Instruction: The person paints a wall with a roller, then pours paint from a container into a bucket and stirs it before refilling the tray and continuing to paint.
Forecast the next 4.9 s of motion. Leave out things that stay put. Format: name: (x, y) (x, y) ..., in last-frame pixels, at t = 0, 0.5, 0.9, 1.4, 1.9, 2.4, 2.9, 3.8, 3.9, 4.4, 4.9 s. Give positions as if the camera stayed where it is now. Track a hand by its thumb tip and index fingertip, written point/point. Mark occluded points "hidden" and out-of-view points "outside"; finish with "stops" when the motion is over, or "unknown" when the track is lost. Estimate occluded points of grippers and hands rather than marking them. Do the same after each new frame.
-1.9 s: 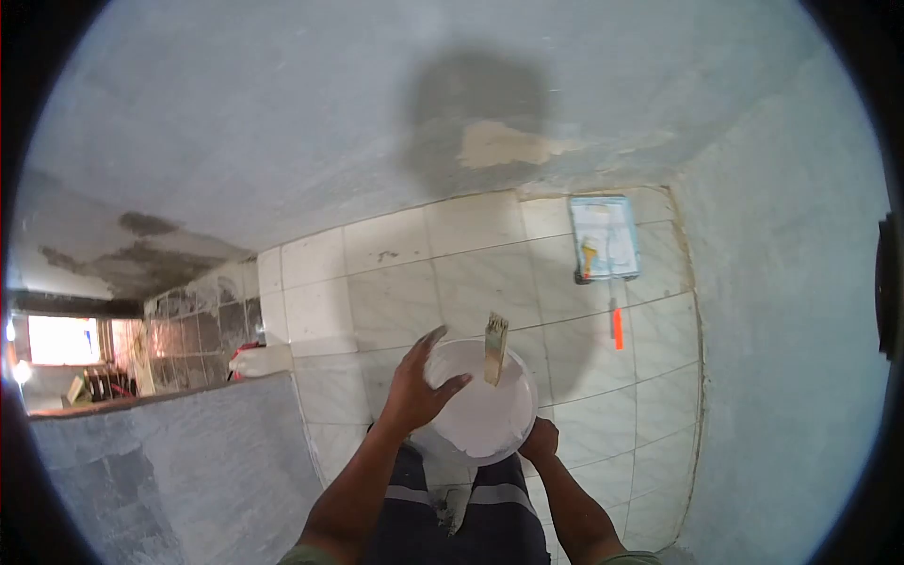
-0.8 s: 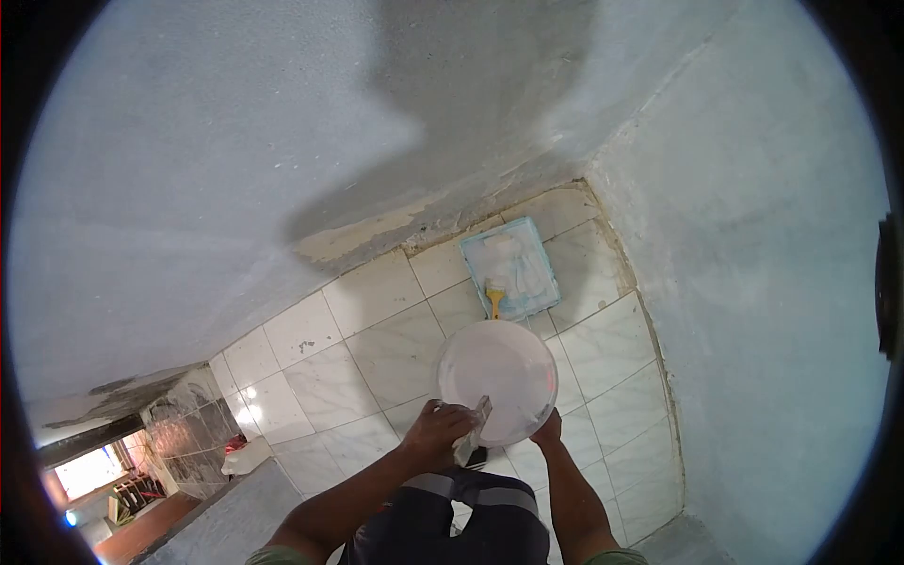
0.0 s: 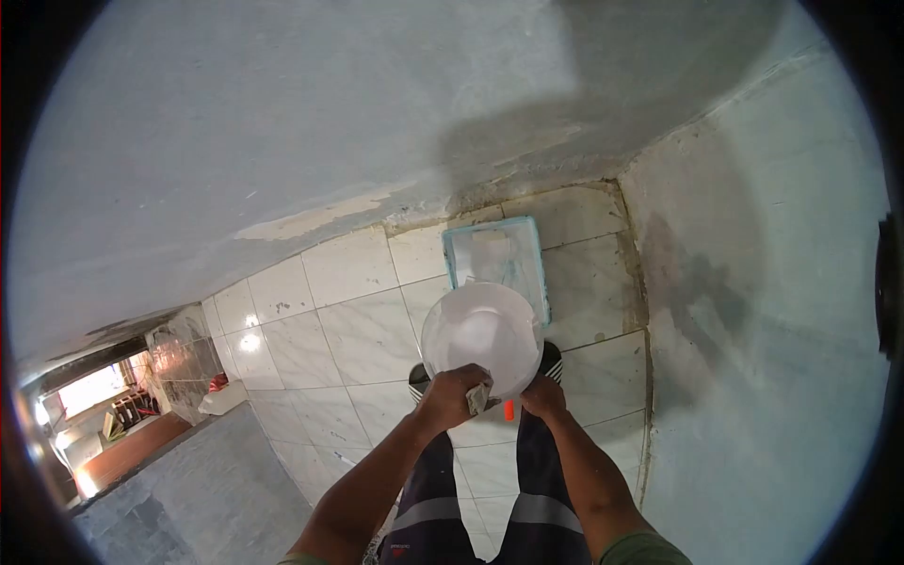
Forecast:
white paint bucket with green handle: (482, 342) (494, 318) (495, 319) (485, 328) (481, 323) (477, 318) (476, 315) (477, 308) (476, 308) (473, 304) (483, 309)
wooden stirring stick: (479, 397) (500, 355) (510, 349) (500, 322) (497, 299) (498, 286) (500, 279) (504, 267) (506, 266) (506, 267) (499, 338)
left hand: (494, 404)/(488, 382) (515, 365)/(515, 345) (521, 359)/(520, 344) (510, 346)/(509, 340) (507, 327)/(505, 321) (506, 318)/(507, 316) (507, 316)/(505, 312) (507, 308)/(505, 304) (509, 306)/(508, 302) (509, 308)/(508, 302) (513, 353)/(510, 341)
right hand: (520, 388)/(522, 376) (530, 361)/(530, 356) (529, 362)/(525, 355) (517, 375)/(510, 367) (513, 371)/(503, 365) (506, 369)/(495, 365) (506, 368)/(492, 364) (506, 360)/(495, 356) (503, 361)/(493, 357) (489, 358)/(481, 349) (517, 357)/(518, 350)

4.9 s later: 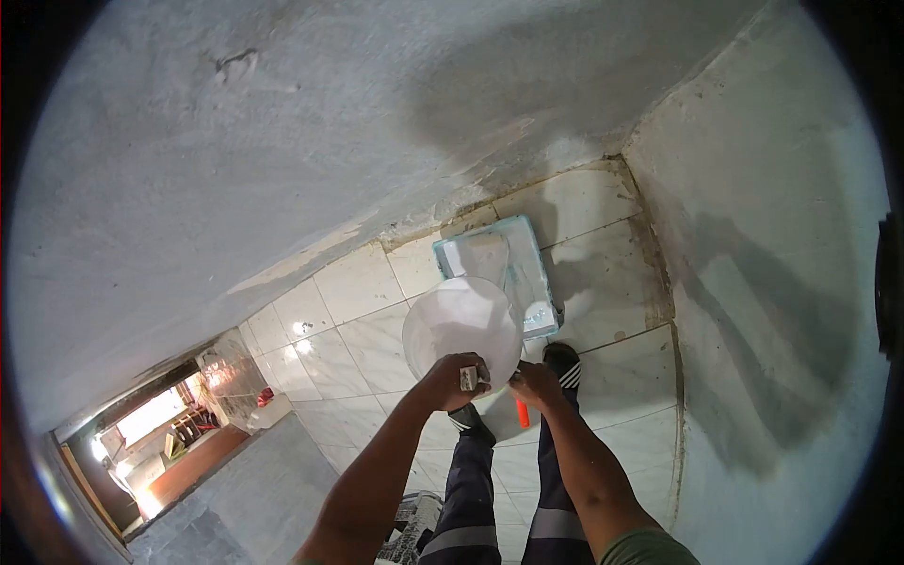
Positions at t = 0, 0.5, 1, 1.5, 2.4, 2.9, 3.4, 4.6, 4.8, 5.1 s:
white paint bucket with green handle: (462, 338) (466, 354) (475, 361) (463, 371) (474, 356) (485, 359) (508, 385) (481, 439) (440, 442) (393, 442)
wooden stirring stick: (469, 376) (473, 414) (497, 411) (498, 411) (501, 401) (529, 399) (564, 420) (554, 474) (502, 481) (439, 478)
left hand: (485, 391)/(481, 379) (492, 427)/(488, 391) (442, 409)/(434, 380) (402, 319)/(417, 315) (430, 344)/(441, 324) (404, 332)/(437, 315) (431, 318)/(467, 320) (348, 421)/(361, 422) (308, 428)/(303, 424) (324, 488)/(306, 478)
right hand: (509, 380)/(512, 370) (522, 379)/(530, 371) (531, 373)/(539, 364) (528, 375)/(535, 367) (530, 370)/(537, 361) (545, 370)/(556, 362) (565, 388)/(577, 379) (556, 427)/(570, 412) (519, 436)/(536, 422) (464, 431)/(475, 424)

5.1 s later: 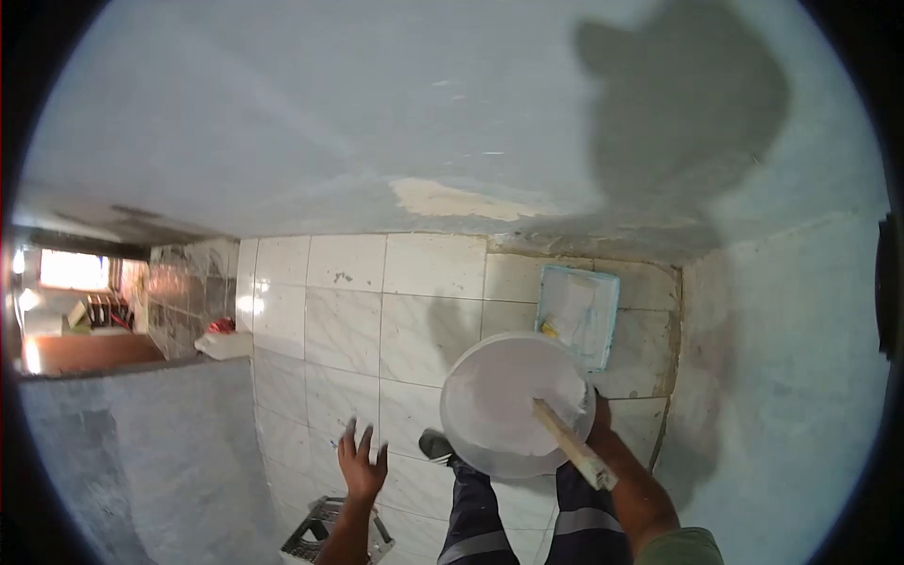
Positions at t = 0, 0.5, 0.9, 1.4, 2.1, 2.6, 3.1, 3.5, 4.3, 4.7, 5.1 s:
white paint bucket with green handle: (518, 405) (336, 428) (267, 392) (271, 391) (247, 390) stops
wooden stirring stick: (569, 441) (319, 458) (242, 394) (254, 391) (252, 402) stops
translucent plastic jug: (225, 345) (225, 345) (225, 345) (225, 345) (225, 345) (239, 331) (283, 361) (451, 463) (605, 522) (681, 479) (696, 430)
left hand: (387, 449)/(374, 430) (376, 563)/(373, 562) (340, 538)/(341, 541) (302, 479)/(310, 479) (297, 464)/(305, 470) (283, 454)/(287, 463) (266, 485)/(270, 490) (297, 513)/(298, 511) outside/(576, 559) (509, 516)/(502, 507) (477, 548)/(468, 542)
right hand: (566, 413)/(573, 410) (373, 437)/(382, 433) (295, 401)/(304, 396) (295, 390)/(301, 385) (257, 344)/(260, 334) (239, 321)/(242, 316) (296, 364)/(298, 358) (448, 477)/(463, 469) (617, 536)/(631, 523) (683, 486)/(694, 473) (706, 427)/(714, 416)

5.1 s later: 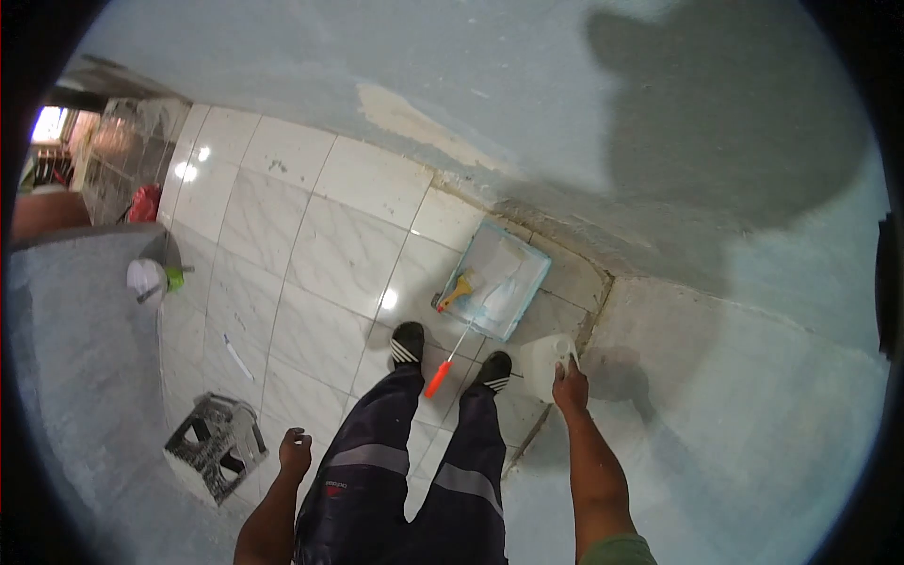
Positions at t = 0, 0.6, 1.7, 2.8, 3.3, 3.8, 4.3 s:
translucent plastic jug: (548, 366) (540, 339) (530, 324) (518, 323) (503, 373) (392, 451) (243, 385)
left hand: (308, 439)/(302, 432) (330, 478)/(322, 473) (326, 479)/(317, 475) (315, 474)/(306, 469) (278, 456)/(270, 447) (260, 444)/(252, 433) (215, 451)/(214, 443)
right hand: (557, 365)/(570, 357) (551, 321)/(557, 318) (531, 308)/(539, 307) (522, 311)/(532, 311) (518, 387)/(532, 379) (379, 469)/(400, 456) (234, 396)/(240, 382)

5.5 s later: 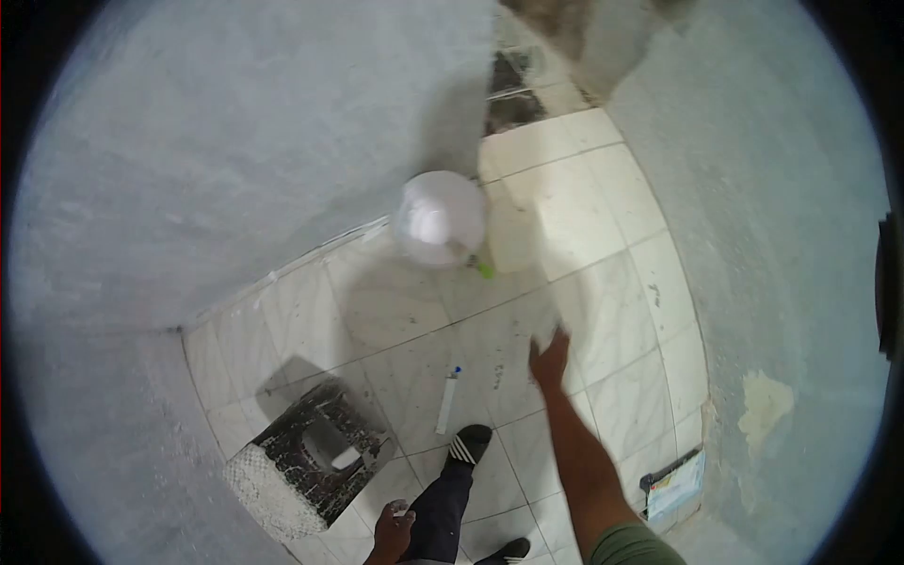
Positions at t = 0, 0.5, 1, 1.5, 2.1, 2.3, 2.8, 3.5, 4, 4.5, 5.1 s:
paint roller with orange handle: (633, 518) (633, 518) (633, 518) (649, 538) (657, 536) (658, 535) (658, 531) (658, 529) (659, 528) (658, 536) (651, 543)
left hand: (411, 515)/(403, 505) (538, 547)/(537, 535) outside (607, 554)/(612, 544) (600, 552)/(608, 545) (603, 551)/(612, 545) (605, 549)/(615, 543) (602, 545)/(612, 539) stops
right hand: (532, 344)/(559, 326) (578, 563)/(591, 560) (608, 532)/(619, 533) (621, 558)/(632, 552) (636, 557)/(643, 552) (636, 554)/(644, 549) (638, 550)/(645, 545) (639, 550)/(646, 545) (639, 549)/(647, 544) (639, 555)/(645, 551) (631, 562)/(639, 557)

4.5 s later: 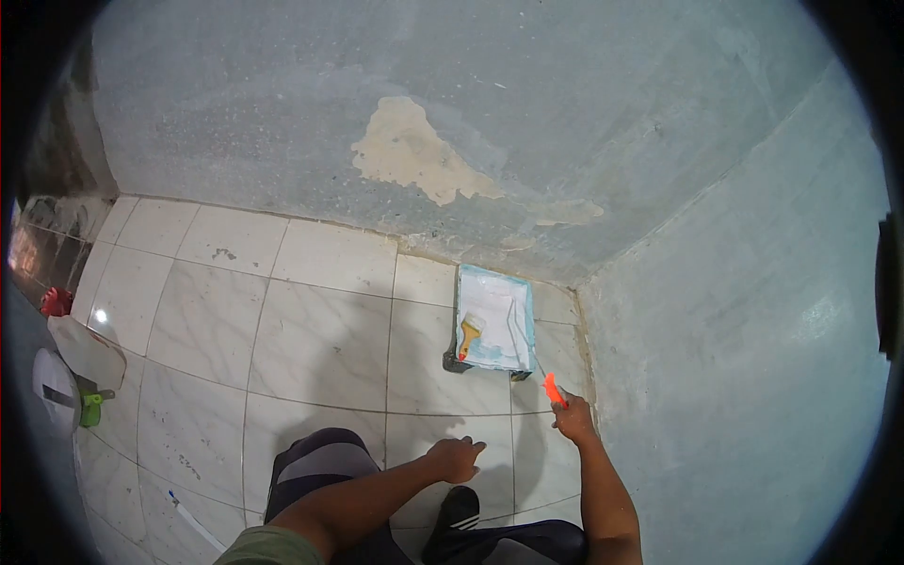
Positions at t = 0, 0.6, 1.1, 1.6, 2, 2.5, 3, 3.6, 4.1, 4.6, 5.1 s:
paint roller with orange handle: (538, 363) (546, 376) (539, 369) (518, 365) (535, 366) (537, 365) (535, 363) (539, 377) (553, 378) stops
left hand: (475, 470)/(480, 447) (482, 474)/(486, 451) (480, 477)/(486, 454) (474, 471)/(478, 446) (478, 472)/(482, 449) (475, 475)/(479, 453) (473, 471)/(475, 448) (469, 366)/(460, 358) (474, 349)/(464, 337) (475, 352)/(477, 339) (482, 349)/(475, 344)
right hand: (555, 403)/(557, 389) (563, 417)/(565, 401) (555, 412)/(559, 395) (536, 405)/(540, 387) (551, 408)/(554, 393) (553, 405)/(555, 389) (553, 404)/(554, 389) (554, 421)/(556, 407) (564, 420)/(567, 407) (558, 426)/(561, 411) (556, 422)/(559, 408)

